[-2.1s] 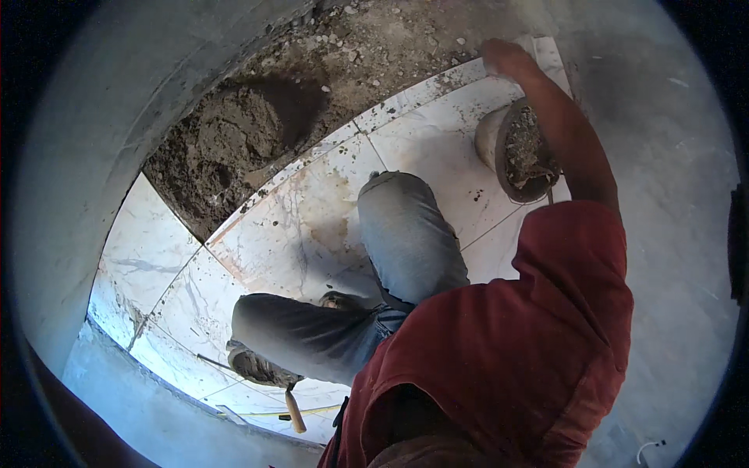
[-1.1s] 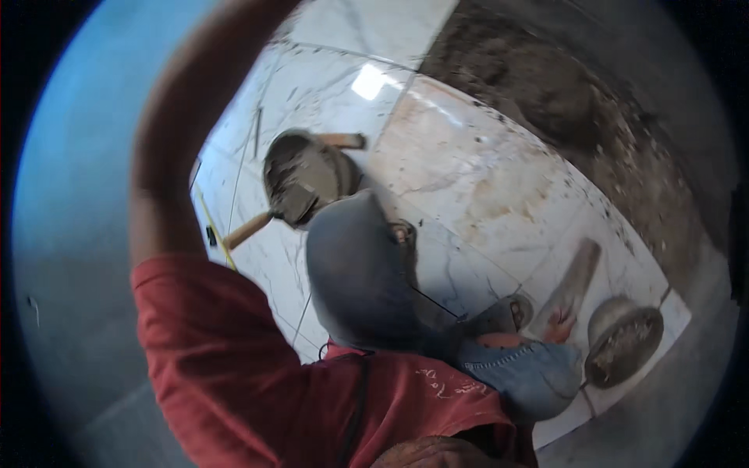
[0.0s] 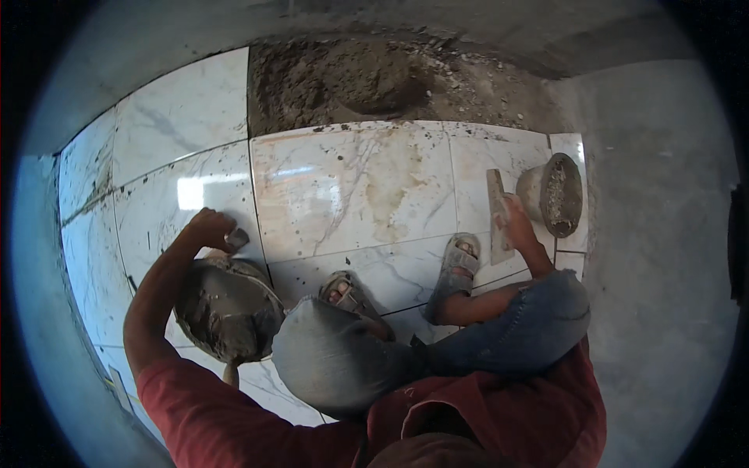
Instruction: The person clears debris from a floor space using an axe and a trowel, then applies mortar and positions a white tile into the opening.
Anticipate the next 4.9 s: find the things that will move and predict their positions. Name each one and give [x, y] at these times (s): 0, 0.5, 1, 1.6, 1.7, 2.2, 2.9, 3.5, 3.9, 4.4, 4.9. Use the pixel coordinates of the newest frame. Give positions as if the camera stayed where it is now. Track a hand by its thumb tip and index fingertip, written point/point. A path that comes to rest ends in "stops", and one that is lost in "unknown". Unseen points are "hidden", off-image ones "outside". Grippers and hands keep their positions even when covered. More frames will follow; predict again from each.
wooden-handled axe: [232, 240] [160, 227] [200, 125] [484, 156] [490, 181] [489, 189] [489, 166] [553, 152] [586, 115] [534, 60] [528, 71]
thin metal chisel: [131, 283] [131, 283] [131, 283] [138, 296] [139, 298] [145, 284] [100, 184] [507, 68] [485, 61] [494, 65] [487, 66]
left hand: [230, 256]/[228, 235] [157, 213]/[149, 204] [340, 162]/[357, 143] [148, 294]/[144, 292] [161, 316]/[156, 315] [150, 293]/[140, 294] [98, 190]/[94, 181] [503, 52]/[495, 51] [483, 61]/[476, 54] [489, 71]/[484, 65] [478, 73]/[479, 65]
right hand: [498, 217]/[502, 198] [466, 209]/[465, 195] [367, 73]/[320, 128] [503, 207]/[505, 184] [499, 229]/[509, 202] [494, 231]/[504, 214] [481, 211]/[480, 191] [545, 186]/[542, 174] [574, 143]/[569, 136] [534, 82]/[536, 79] [521, 94]/[526, 99]

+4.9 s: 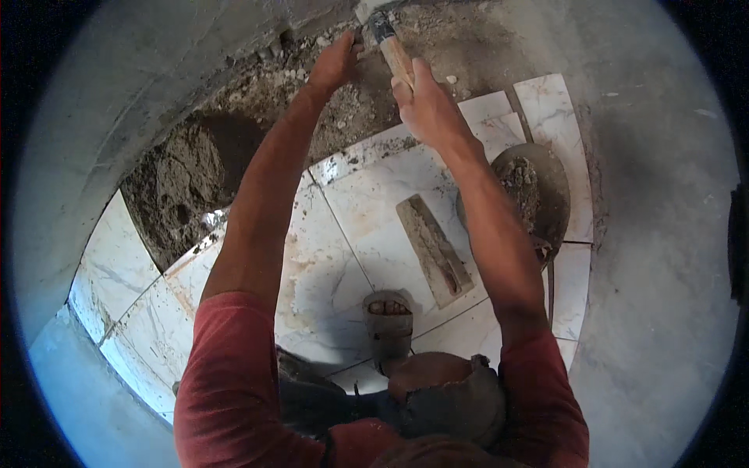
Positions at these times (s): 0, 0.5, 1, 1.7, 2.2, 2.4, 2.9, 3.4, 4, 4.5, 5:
wooden-handled axe: [384, 32] [395, 50] [378, 61] [207, 219] [276, 123] [209, 182] [160, 254] [231, 163] [235, 151] [202, 203] [288, 109]
thin metal chisel: [357, 37] [334, 59] [308, 72] [313, 82] [315, 82] [312, 83] [312, 83] [316, 83] [314, 85] [313, 87] [320, 83]
left hand: [355, 51]/[352, 38] [342, 60]/[337, 55] [330, 69]/[319, 67] [329, 75]/[325, 79] [328, 75]/[320, 81] [327, 74]/[331, 83] [330, 75]/[332, 80] [322, 76]/[332, 81] [325, 73]/[332, 86] [328, 76]/[328, 80] [335, 79]/[330, 83]
right hand: [393, 81]/[414, 78] [403, 115]/[409, 112] [408, 133]/[425, 108] [308, 193]/[293, 172] [325, 134]/[322, 119] [291, 175]/[294, 153] [266, 205]/[262, 182] [299, 152]/[292, 131] [307, 159]/[305, 138] [299, 165]/[297, 151] [337, 117]/[345, 109]

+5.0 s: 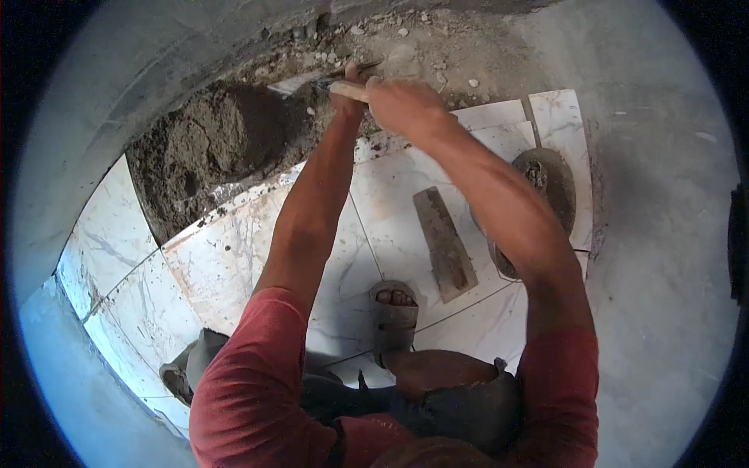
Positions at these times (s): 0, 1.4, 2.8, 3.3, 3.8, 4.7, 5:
wooden-handled axe: [325, 85] [232, 172] [328, 183] [480, 155] [462, 168] [572, 128] [414, 61]
thin metal chisel: [355, 68] [284, 150] [362, 175] [323, 35] [329, 79] [359, 42] [341, 50]
large flat concrete chunk: [400, 55] [406, 40] [546, 225] stops
left hand: [361, 69]/[355, 72] [212, 148]/[236, 138] [305, 163]/[326, 153] [335, 25]/[351, 29] [340, 69]/[348, 71] [353, 37]/[351, 38] [356, 42]/[358, 46]
right hand: [374, 100]/[381, 94] [387, 48]/[417, 36] [348, 265]/[368, 208] [444, 241]/[447, 199] [440, 246]/[441, 211] [547, 209]/[543, 179] [461, 114]/[454, 79]

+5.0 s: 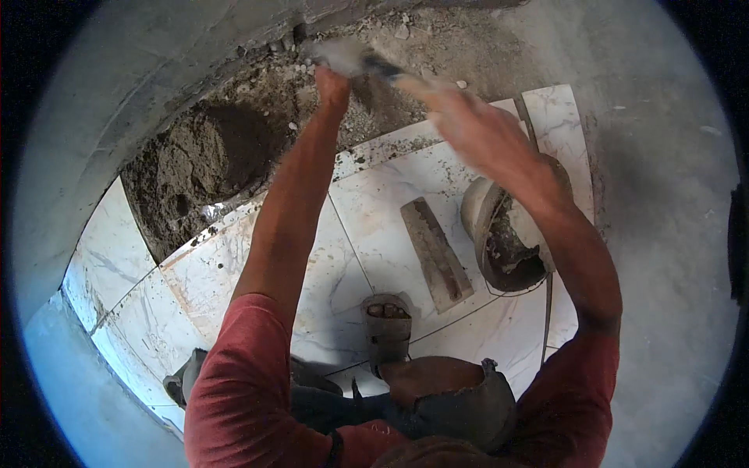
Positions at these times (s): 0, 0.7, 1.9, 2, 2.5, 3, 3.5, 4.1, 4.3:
wooden-handled axe: [384, 69] [210, 176] [201, 149] [286, 87] [342, 56] [510, 74] [451, 85] [324, 103] [370, 66]
thin metal chisel: [322, 60] [343, 55] [345, 55] [345, 56] [354, 56] [411, 69] [383, 58] [376, 51] [383, 48]
small flat concrete chunk: hidden [384, 58] [384, 58] [384, 58] [384, 58] [440, 84] [443, 83] stops
left hand: [336, 50]/[339, 53] [322, 59]/[338, 62] [339, 55]/[341, 65] [336, 51]/[346, 56] [345, 59]/[351, 61] [420, 68]/[418, 62] [392, 57]/[386, 54] [377, 48]/[376, 53] [372, 44]/[377, 47]
right hand: [438, 123]/[430, 85] [310, 129]/[269, 121] [288, 132]/[275, 117] [323, 96]/[323, 85] [374, 87]/[379, 71] [489, 142]/[488, 143] [459, 153]/[472, 142] [401, 151]/[398, 107] [421, 101]/[413, 69]

